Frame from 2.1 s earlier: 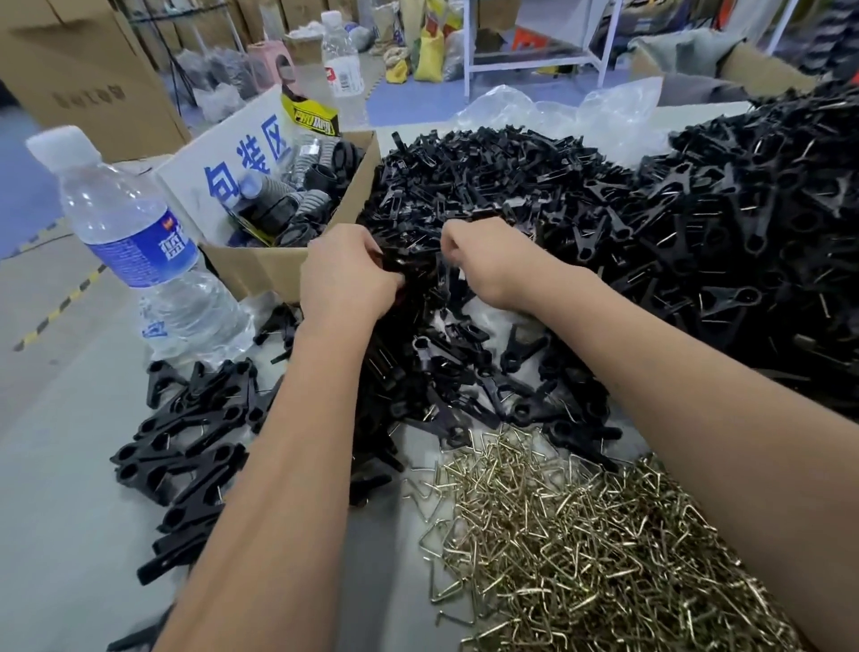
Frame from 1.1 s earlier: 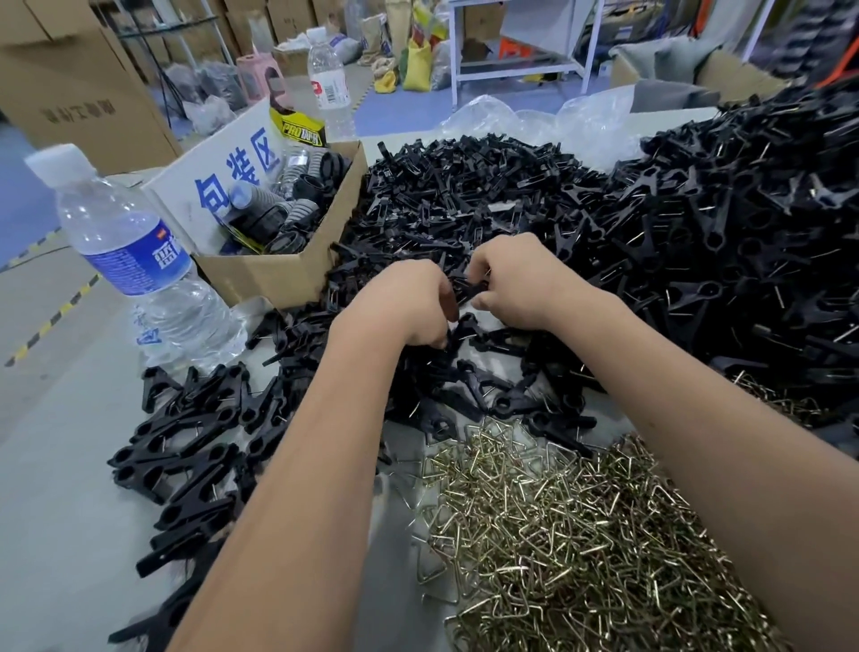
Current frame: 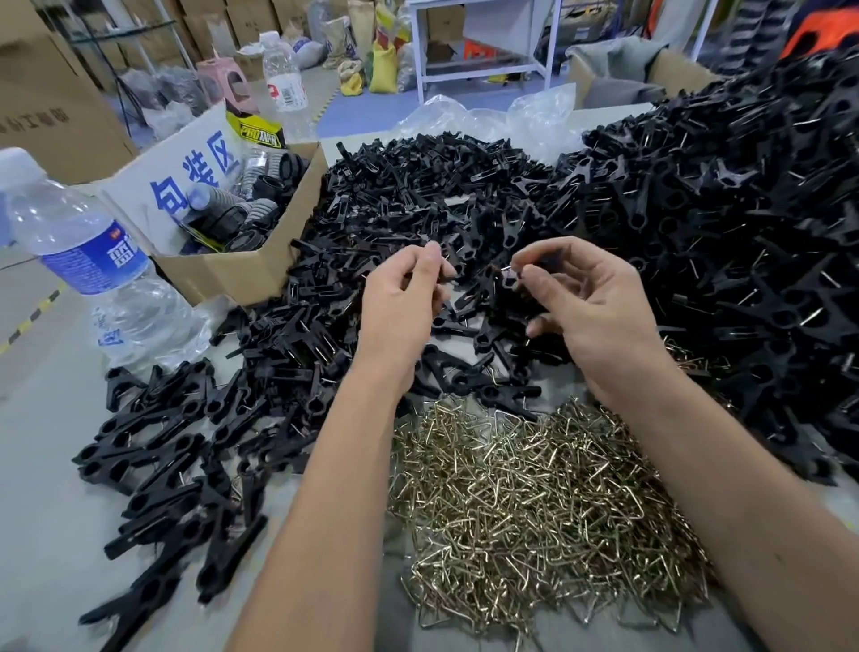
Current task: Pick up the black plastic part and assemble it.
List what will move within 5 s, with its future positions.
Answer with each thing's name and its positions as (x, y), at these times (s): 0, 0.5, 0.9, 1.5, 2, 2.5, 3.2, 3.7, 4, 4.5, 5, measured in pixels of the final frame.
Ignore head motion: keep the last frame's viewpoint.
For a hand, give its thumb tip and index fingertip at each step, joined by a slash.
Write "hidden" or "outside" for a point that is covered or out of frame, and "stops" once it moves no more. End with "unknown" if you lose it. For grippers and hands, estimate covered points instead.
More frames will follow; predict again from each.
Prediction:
black plastic clip half: (515, 278) (486, 344) (524, 306) (499, 329) (499, 338) (497, 339) (455, 265) (462, 271) (468, 283) (506, 322) (518, 329)
black plastic clip half: (438, 273) (438, 305) (469, 309) (484, 330) (488, 332) (490, 332) hidden hidden hidden hidden hidden
brass wire spring: hidden hidden hidden hidden hidden hidden hidden (533, 305) (559, 314) (525, 317) (527, 322)
left hand: (434, 248)/(452, 281) (423, 269)/(450, 262) (476, 318)/(491, 278) (484, 315)/(489, 297) (489, 322)/(501, 310) (495, 324)/(505, 316) (444, 291)/(440, 267) (448, 296)/(438, 269) (457, 305)/(447, 275) (492, 346)/(490, 309) (509, 358)/(505, 311)
right hand: (521, 276)/(514, 263) (498, 340)/(491, 330) (523, 312)/(527, 312) (518, 334)/(508, 319) (514, 343)/(517, 329) (515, 343)/(521, 329) (472, 380)/(487, 374) (537, 309)/(532, 297) (568, 292)/(562, 291) (536, 307)/(531, 320) (538, 312)/(509, 307)

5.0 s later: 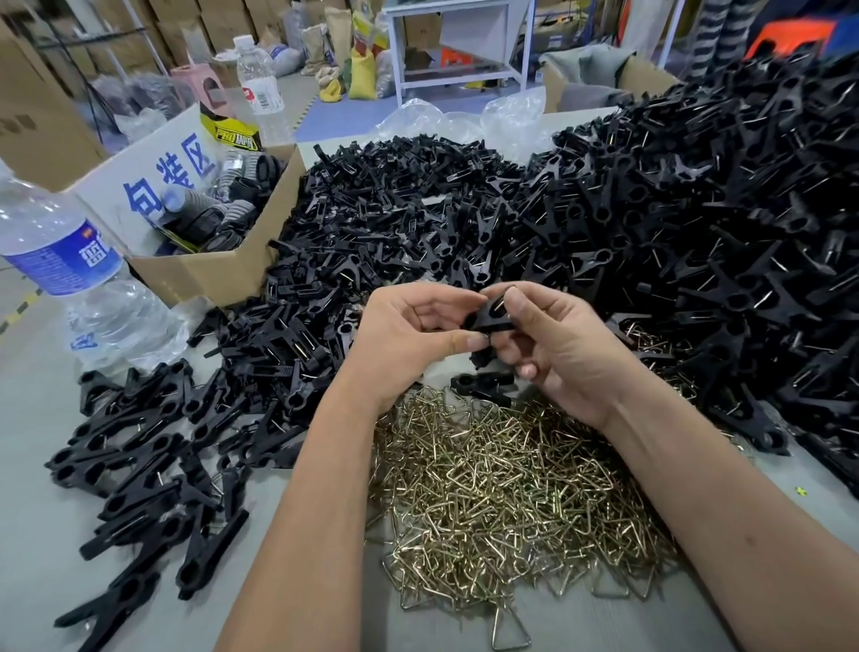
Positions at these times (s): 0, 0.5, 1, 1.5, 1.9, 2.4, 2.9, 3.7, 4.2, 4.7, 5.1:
black plastic clip half: (491, 317) (502, 328) (546, 224) hidden hidden hidden hidden hidden hidden hidden hidden
black plastic clip half: hidden hidden hidden hidden hidden (413, 258) (468, 277) (481, 297) (478, 315) stops
black plastic clip half: hidden hidden hidden hidden hidden hidden (444, 270) (437, 287) (466, 314) stops
left hand: (484, 346)/(479, 302) (483, 350)/(445, 318) (420, 292)/(404, 285) (351, 259)/(380, 241) (343, 255)/(358, 244) (369, 232)/(368, 240) (461, 288)/(467, 261) (420, 276)/(457, 292) (462, 312)/(477, 294) (467, 310)/(484, 293) (469, 313)/(480, 290)
right hand: (508, 299)/(482, 297) (518, 311)/(490, 310) (537, 228)/(520, 216) (396, 255)/(385, 246) (389, 268)/(394, 241) (422, 228)/(407, 245) (457, 265)/(456, 264) (488, 312)/(482, 284) (485, 311)/(487, 289) (489, 309)/(487, 292) (487, 312)/(485, 297)

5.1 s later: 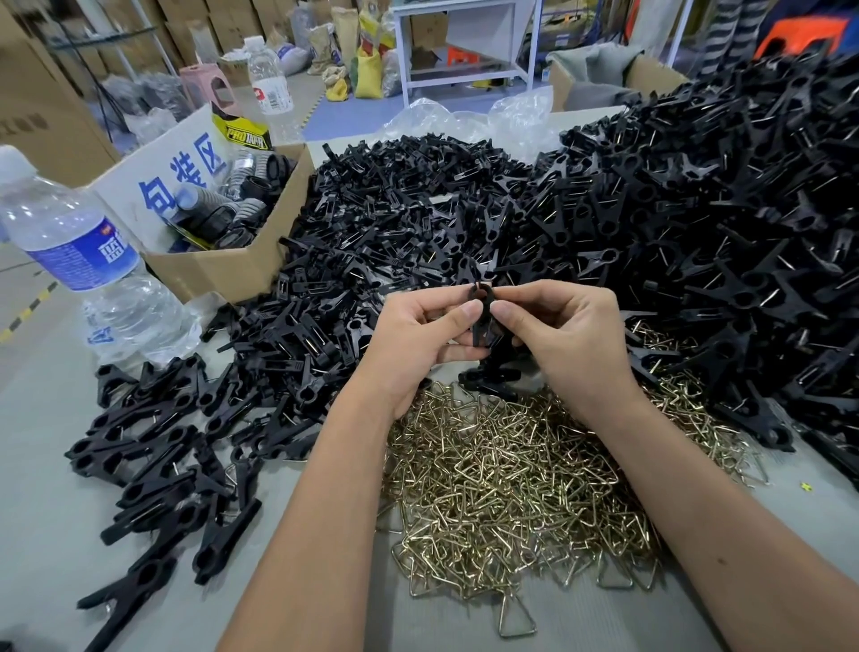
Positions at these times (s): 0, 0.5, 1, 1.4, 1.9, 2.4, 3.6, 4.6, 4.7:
black plastic clip half: (485, 315) (438, 285) (423, 271) (434, 283) (472, 304) (480, 306) (499, 310) (558, 195) (574, 146)
brass wire spring: hidden hidden (441, 382) (474, 331) (500, 295) (495, 303) hidden hidden hidden
left hand: (477, 310)/(488, 287) (447, 299)/(417, 281) (436, 291)/(405, 275) (438, 300)/(425, 271) (468, 330)/(457, 297) (474, 332)/(465, 301) (477, 330)/(445, 300) (502, 289)/(481, 281) (474, 278)/(463, 272)
right hand: (494, 308)/(492, 294) (470, 329)/(470, 327) (446, 379)/(458, 377) (478, 336)/(477, 330) (500, 299)/(505, 299) (498, 299)/(499, 310) (528, 310)/(487, 292) (554, 194)/(541, 187) (556, 159)/(580, 132)

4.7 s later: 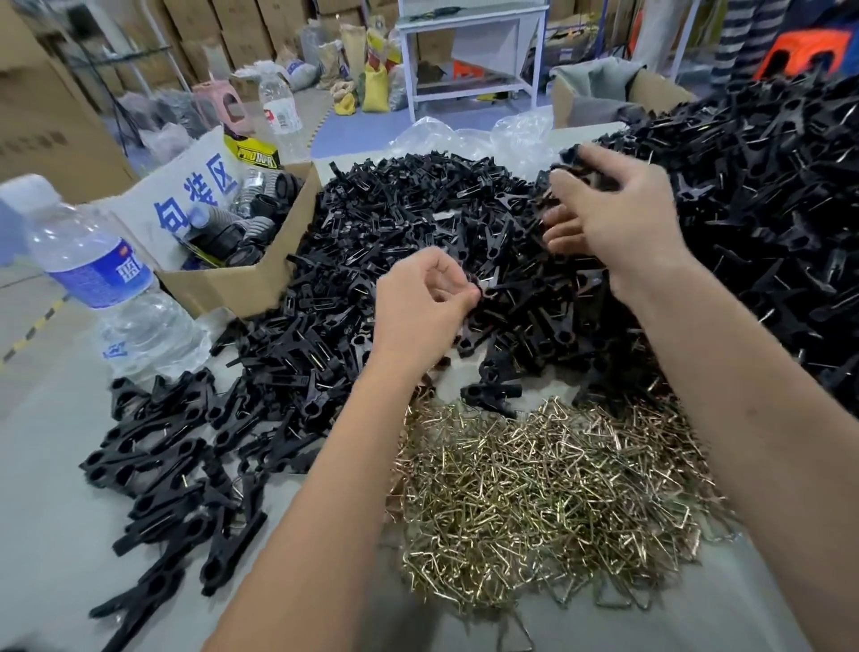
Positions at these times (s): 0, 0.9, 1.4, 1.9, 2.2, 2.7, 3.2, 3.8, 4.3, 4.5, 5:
black plastic clip half: hidden hidden (425, 239) (458, 281) (466, 296) (483, 299) (492, 290) (484, 307) (481, 325) stops
black plastic clip half: hidden hidden (397, 268) (398, 267) (445, 291) (452, 308) (451, 310) (448, 325) (465, 324) (478, 358) (469, 365)
left hand: (474, 296)/(462, 291) (359, 313)/(357, 303) (410, 275)/(406, 267) (404, 259)/(394, 260) (450, 296)/(442, 278) (463, 312)/(447, 302) (443, 317)/(447, 299) (441, 316)/(441, 293) (447, 326)/(454, 317) (442, 326)/(459, 322) (470, 370)/(462, 354)
right hand: (552, 182)/(575, 155) (386, 320)/(378, 296) (438, 240)/(429, 251) (474, 275)/(463, 273) (467, 305)/(484, 290) (495, 311)/(490, 291) (505, 281)/(505, 272) (492, 321)/(494, 298) (496, 330)/(495, 321) (494, 331)/(493, 327) (495, 322)/(497, 312)

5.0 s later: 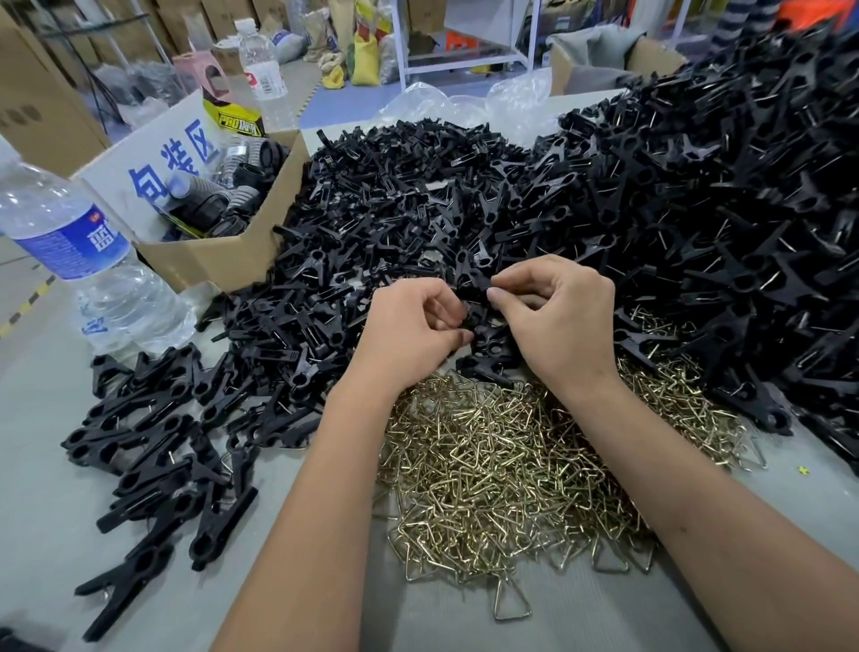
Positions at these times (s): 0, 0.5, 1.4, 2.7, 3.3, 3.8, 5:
black plastic clip half: (478, 294) (509, 257) (473, 287) (472, 286) (433, 281) (413, 261) (454, 300)
black plastic clip half: (466, 336) (440, 284) (465, 291) (465, 287) hidden hidden hidden
brass wire spring: hidden hidden hidden hidden hidden (424, 361) (475, 293)
left hand: (467, 342)/(459, 325) (433, 285)/(446, 269) (467, 303)/(474, 294) (466, 291)/(473, 288) (438, 281)/(430, 261) (422, 279)/(392, 260) (459, 324)/(443, 278)
right hand: (492, 291)/(495, 280) (528, 263)/(519, 228) (487, 287)/(488, 273) (487, 287)/(485, 272) (463, 285)/(466, 286) (425, 368)/(431, 358) (476, 289)/(494, 291)

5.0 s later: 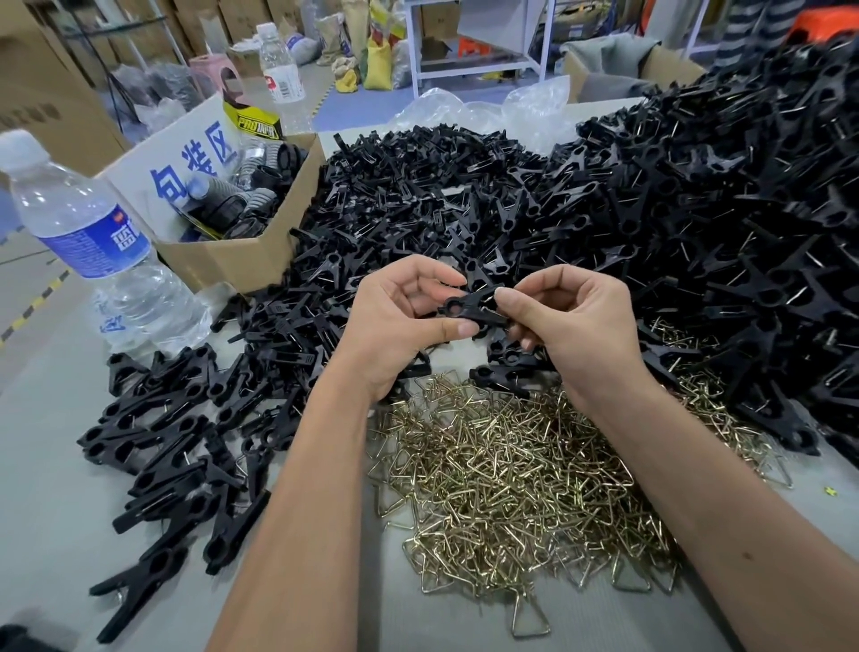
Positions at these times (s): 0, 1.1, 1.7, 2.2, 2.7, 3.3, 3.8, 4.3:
black plastic clip half: (474, 308) (439, 263) (449, 270) (456, 284) (475, 301) (479, 311) (485, 309) (494, 306)
brass wire spring: (495, 301) (448, 354) (473, 370) (477, 330) (503, 300) (495, 310) (499, 307) (504, 306)
left hand: (478, 332)/(463, 285) (446, 286)/(423, 253) (451, 297)/(431, 261) (456, 311)/(437, 271) (474, 329)/(456, 287) (478, 342)/(465, 298) (487, 343)/(472, 297) (492, 336)/(476, 289)
right hand: (496, 297)/(514, 299) (458, 348)/(448, 348) (484, 358)/(459, 350) (488, 334)/(485, 317) (503, 296)/(521, 277) (497, 308)/(516, 287) (497, 307)/(519, 283) (509, 291)/(490, 298)

